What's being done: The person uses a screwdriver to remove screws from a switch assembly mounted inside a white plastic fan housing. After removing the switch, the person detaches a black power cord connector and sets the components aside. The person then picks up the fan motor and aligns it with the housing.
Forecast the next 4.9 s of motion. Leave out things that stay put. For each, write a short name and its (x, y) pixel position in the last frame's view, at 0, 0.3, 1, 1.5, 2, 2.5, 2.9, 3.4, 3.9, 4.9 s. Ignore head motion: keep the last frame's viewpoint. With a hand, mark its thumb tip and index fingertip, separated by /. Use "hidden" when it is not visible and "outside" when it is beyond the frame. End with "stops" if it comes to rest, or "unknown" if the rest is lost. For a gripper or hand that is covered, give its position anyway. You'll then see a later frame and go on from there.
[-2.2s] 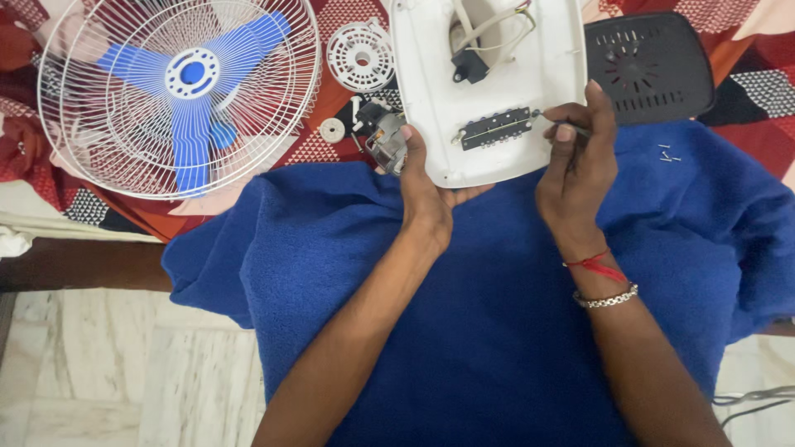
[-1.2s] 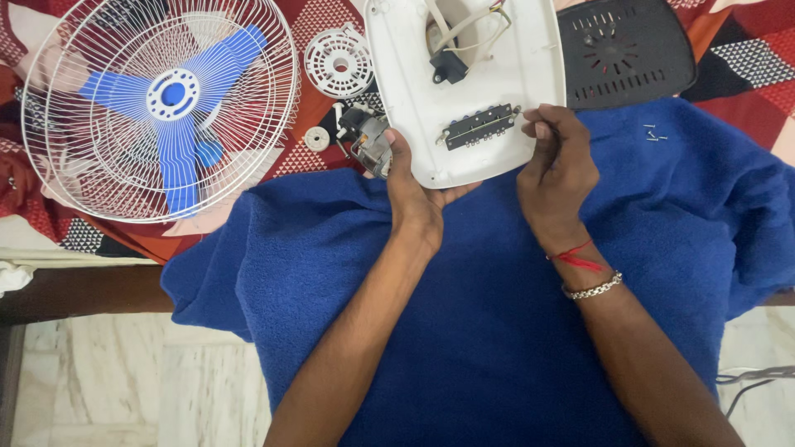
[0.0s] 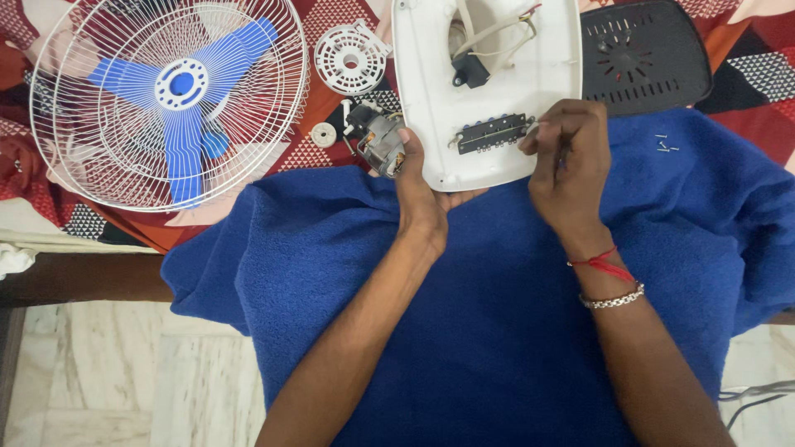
small blue screwdriver: (555, 132) (554, 131) (551, 132) (550, 135) (546, 132) (545, 134) (545, 133) (545, 130) (548, 128) (535, 137)
right hand: (546, 121)/(549, 129) (550, 126)/(565, 143) (552, 121)/(547, 114) (551, 129)/(552, 114) (550, 134)/(563, 130) (552, 129)/(556, 124) (551, 130)/(549, 125) (558, 134)/(549, 119) (559, 127)/(555, 109) (571, 162)/(541, 147)

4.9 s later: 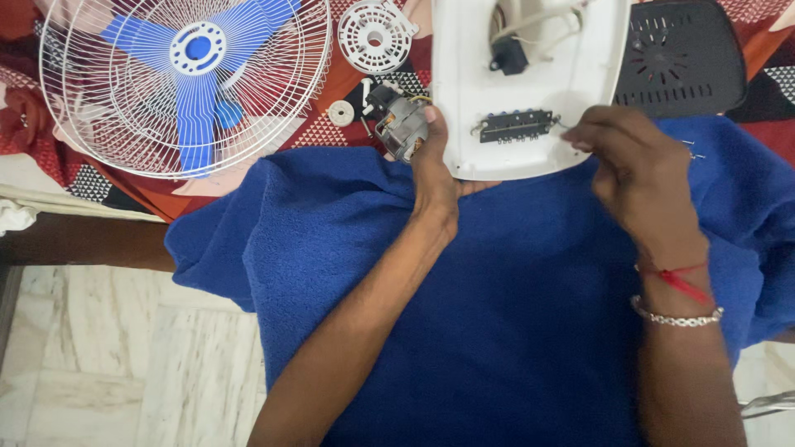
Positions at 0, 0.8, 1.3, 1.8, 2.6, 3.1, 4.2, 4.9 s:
right hand: (608, 160)/(580, 141) (600, 130)/(593, 129) (595, 130)/(571, 162) (570, 135)/(573, 138) (580, 136)/(568, 139) (577, 142)/(569, 125) (585, 128)/(574, 128) (588, 136)/(578, 126)

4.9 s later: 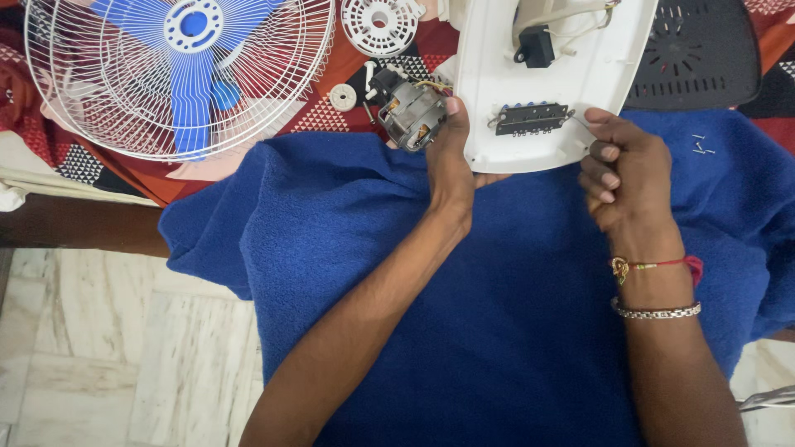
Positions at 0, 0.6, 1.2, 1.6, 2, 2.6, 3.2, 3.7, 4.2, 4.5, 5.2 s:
small blue screwdriver: (589, 129) (586, 131) (582, 128) (577, 126) (572, 125) (585, 128) (581, 129) (596, 125) (588, 130) (582, 136) (604, 116)
right hand: (602, 127)/(592, 116) (604, 141)/(613, 128) (580, 125)/(598, 117) (575, 125)/(581, 134) (575, 125)/(580, 126) (602, 133)/(604, 123) (594, 127)/(594, 120) (583, 122)/(591, 120) (607, 111)/(573, 164) (593, 134)/(569, 147) (630, 110)/(628, 106)

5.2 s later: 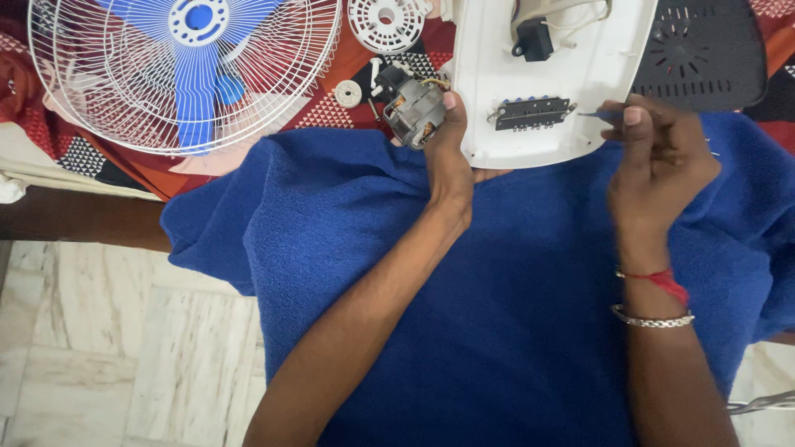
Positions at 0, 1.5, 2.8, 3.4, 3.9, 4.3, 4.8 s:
right hand: (635, 111)/(632, 107) (588, 123)/(596, 132) (637, 111)/(644, 125) (621, 117)/(627, 113) (633, 118)/(626, 99) (621, 115)/(620, 102) (626, 112)/(622, 101)

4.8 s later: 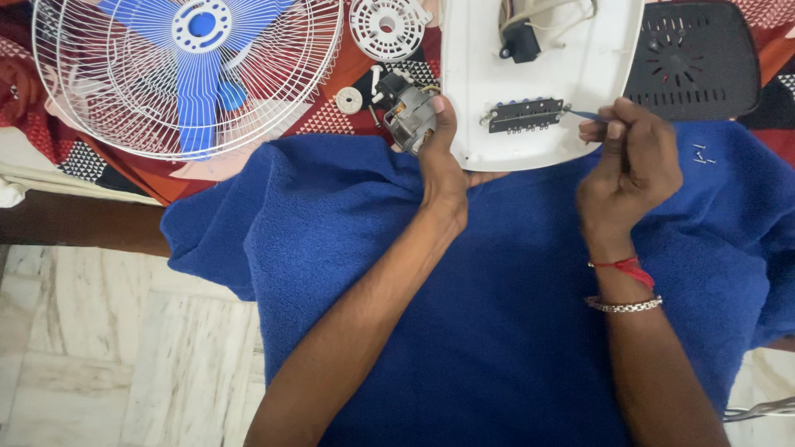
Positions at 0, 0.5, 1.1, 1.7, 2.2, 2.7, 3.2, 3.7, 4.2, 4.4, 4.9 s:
right hand: (619, 118)/(615, 108) (604, 133)/(587, 122) (616, 116)/(613, 90) (618, 127)/(587, 114) (629, 119)/(600, 97) (604, 116)/(608, 90) (613, 117)/(607, 110) (602, 117)/(604, 94) (604, 118)/(609, 87) (620, 105)/(637, 75) (609, 114)/(603, 99)

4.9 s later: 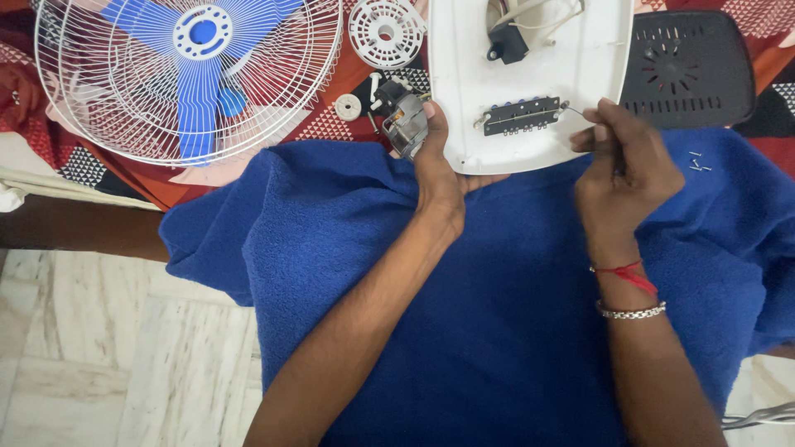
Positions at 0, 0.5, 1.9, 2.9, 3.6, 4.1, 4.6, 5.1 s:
white plastic fan housing: (529, 65) (530, 65) (537, 74) (551, 84) stops
small blue screwdriver: (594, 119) (591, 122) (576, 132) (585, 146) (586, 144) (592, 135) (590, 136) (585, 133)
left hand: (429, 105)/(479, 112) (428, 106)/(483, 114) (437, 109)/(479, 125) (454, 116)/(490, 132) stops
right hand: (607, 120)/(600, 106) (601, 115)/(604, 108) (611, 159)/(579, 135) (583, 137)/(590, 134) (593, 145)/(588, 167) (602, 137)/(592, 154) (598, 130)/(585, 158) (588, 141)/(593, 140)

